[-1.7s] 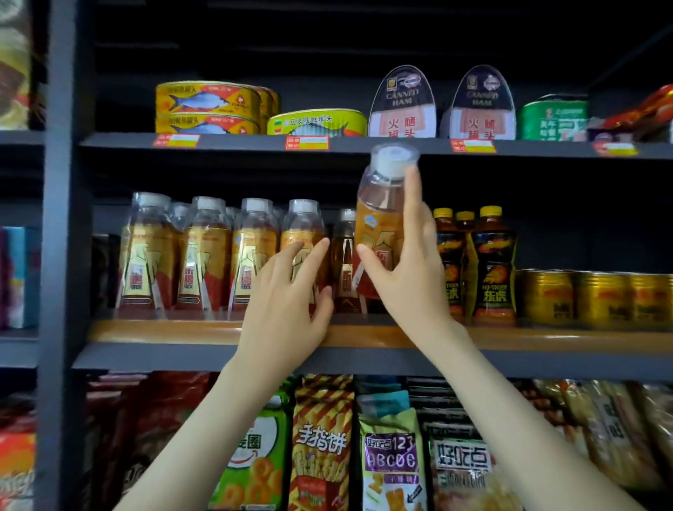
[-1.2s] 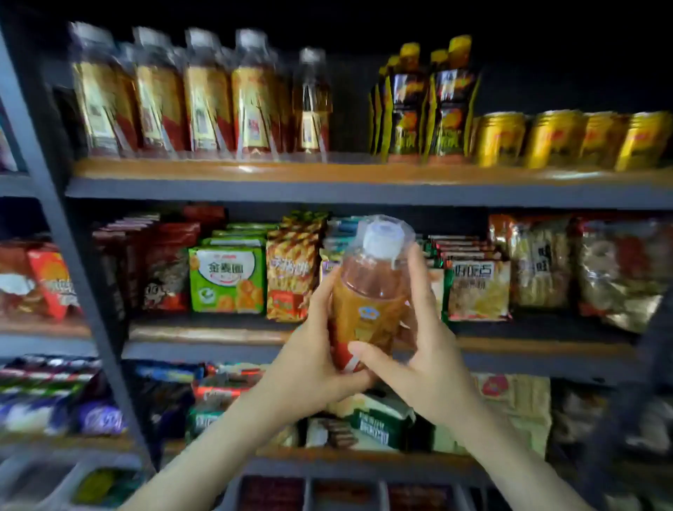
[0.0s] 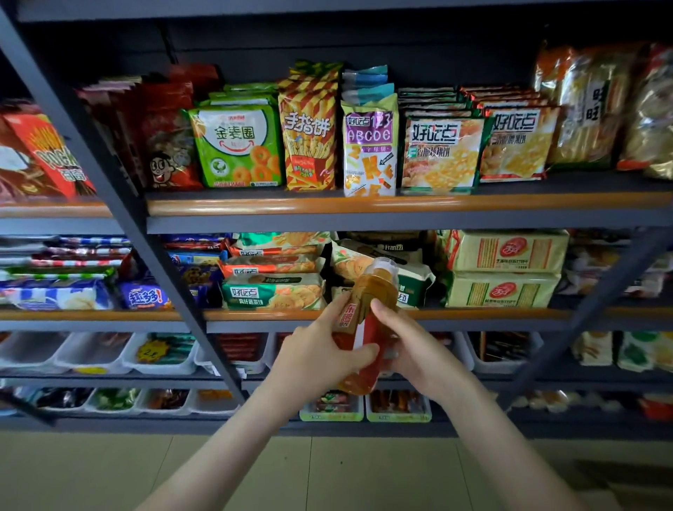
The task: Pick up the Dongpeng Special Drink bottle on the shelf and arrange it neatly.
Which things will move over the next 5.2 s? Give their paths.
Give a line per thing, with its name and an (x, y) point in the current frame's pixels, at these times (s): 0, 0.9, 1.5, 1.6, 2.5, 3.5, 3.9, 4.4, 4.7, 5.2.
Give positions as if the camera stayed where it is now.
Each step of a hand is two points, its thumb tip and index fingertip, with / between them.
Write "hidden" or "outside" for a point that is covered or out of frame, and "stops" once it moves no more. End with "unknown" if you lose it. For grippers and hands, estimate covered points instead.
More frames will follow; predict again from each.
Dongpeng drink bottle with gold and red label: (366, 327) (380, 292) (424, 169) (435, 126) outside outside outside outside outside outside
left hand: (380, 340)/(350, 285) (377, 304)/(366, 266) (435, 226)/(409, 119) (442, 184)/(424, 71) outside outside outside outside outside outside
right hand: (367, 306)/(359, 303) (391, 276)/(370, 277) (420, 174)/(490, 94) (436, 136)/(520, 23) outside outside outside outside outside outside

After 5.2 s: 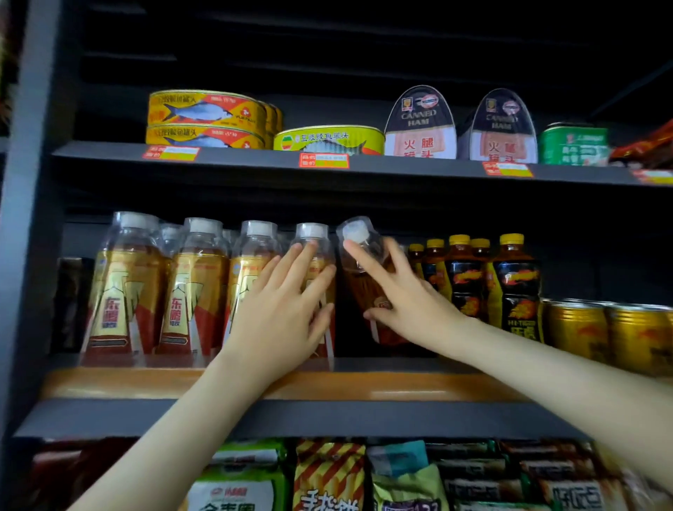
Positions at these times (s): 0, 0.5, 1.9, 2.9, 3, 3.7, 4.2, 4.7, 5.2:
Dongpeng drink bottle with amber body and red label: (373, 282) (521, 348) hidden outside outside outside outside outside outside
left hand: (326, 301)/(321, 270) (490, 454)/(447, 333) unknown
right hand: (366, 309)/(348, 237) (451, 432)/(542, 311) unknown

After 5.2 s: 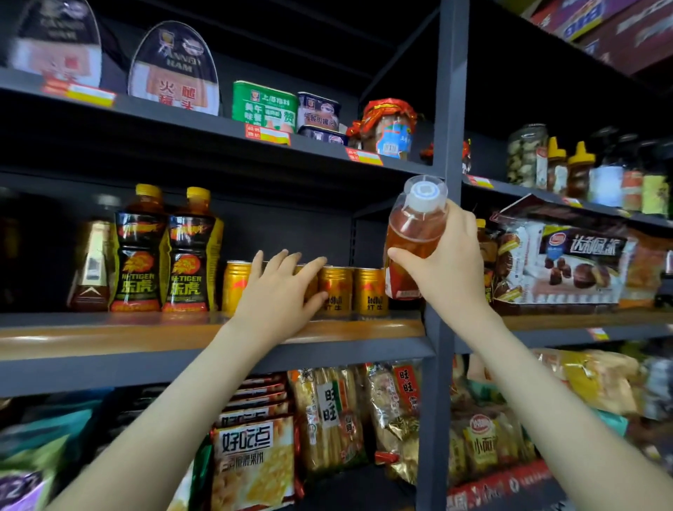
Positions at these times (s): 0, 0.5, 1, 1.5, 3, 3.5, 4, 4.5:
Dongpeng drink bottle with amber body and red label: (414, 239) (417, 234) (412, 246) (398, 233) (396, 266) (391, 264) (382, 261) hidden
left hand: (327, 286)/(324, 247) (374, 289)/(379, 252) (372, 283)/(366, 256) (375, 280)/(364, 251) (371, 260)/(371, 221) (341, 248)/(331, 215) (18, 277)/(13, 240) outside
right hand: (389, 246)/(433, 197) (396, 244)/(450, 203) (391, 263)/(440, 220) (382, 241)/(426, 193) (382, 246)/(394, 212) (364, 239)/(384, 196) (120, 262)/(129, 182) outside

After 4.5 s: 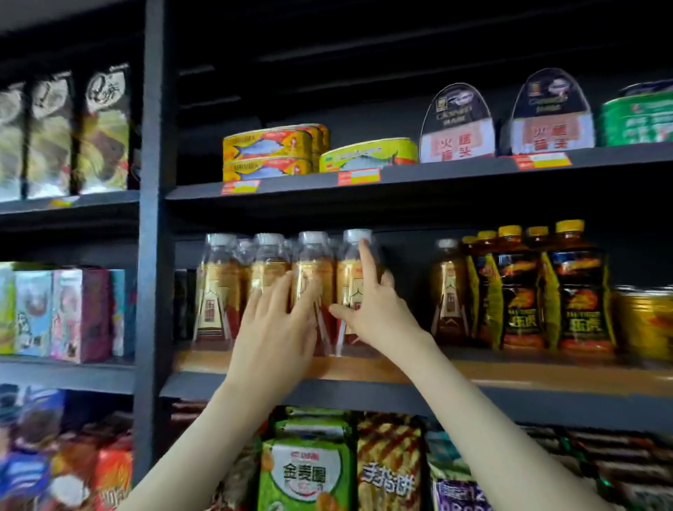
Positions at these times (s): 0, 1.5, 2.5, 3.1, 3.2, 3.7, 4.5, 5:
Dongpeng drink bottle with gold and red label: (357, 293) outside outside hidden hidden hidden outside (642, 289)
left hand: (303, 324)/(307, 281) outside outside unknown
right hand: (331, 303)/(361, 233) outside outside unknown

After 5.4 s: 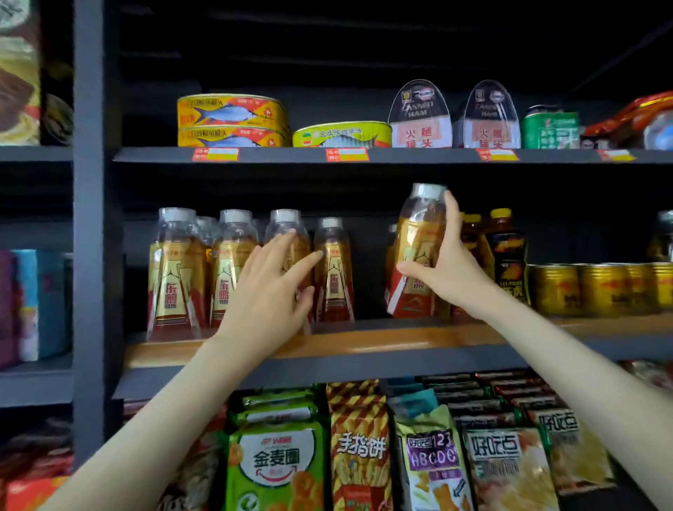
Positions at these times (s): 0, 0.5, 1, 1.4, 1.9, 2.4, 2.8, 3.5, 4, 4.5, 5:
Dongpeng drink bottle with gold and red label: (417, 253) (400, 270) (406, 272) (405, 267) stops
Dongpeng drink bottle with gold and red label: (333, 272) (333, 272) (333, 272) (333, 272) (335, 268) (396, 227) outside outside outside outside outside
left hand: (305, 292)/(312, 256) (308, 297)/(309, 251) (311, 290)/(308, 256) (307, 280)/(298, 236) (303, 279)/(296, 236) (372, 314)/(349, 237) outside outside outside unknown
right hand: (398, 266)/(444, 189) (379, 301)/(376, 217) (388, 298)/(386, 240) (346, 259)/(347, 210) (325, 286)/(308, 226) (380, 281)/(368, 205) outside outside unknown

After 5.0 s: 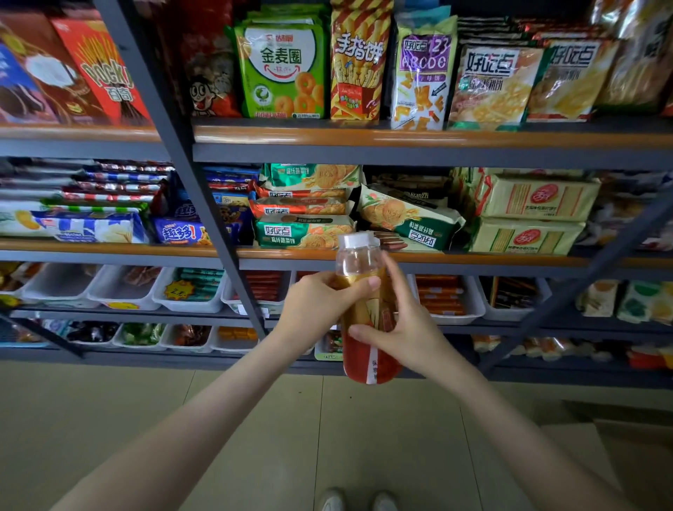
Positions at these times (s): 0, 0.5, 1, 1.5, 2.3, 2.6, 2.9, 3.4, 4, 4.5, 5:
Dongpeng drink bottle with gold and red label: (366, 309) (398, 280) (424, 238) outside outside outside outside outside outside outside hidden
Dongpeng drink bottle with gold and red label: outside outside outside outside outside outside outside outside outside outside (371, 275)
left hand: (376, 278)/(361, 285) (410, 300)/(391, 238) (416, 277)/(416, 194) (494, 58)/outside outside outside outside outside outside outside (378, 311)/(358, 225)
right hand: (346, 327)/(379, 247) (405, 265)/(404, 241) (419, 238)/(469, 175) (478, 4)/outside outside outside outside outside outside outside (360, 296)/(409, 203)

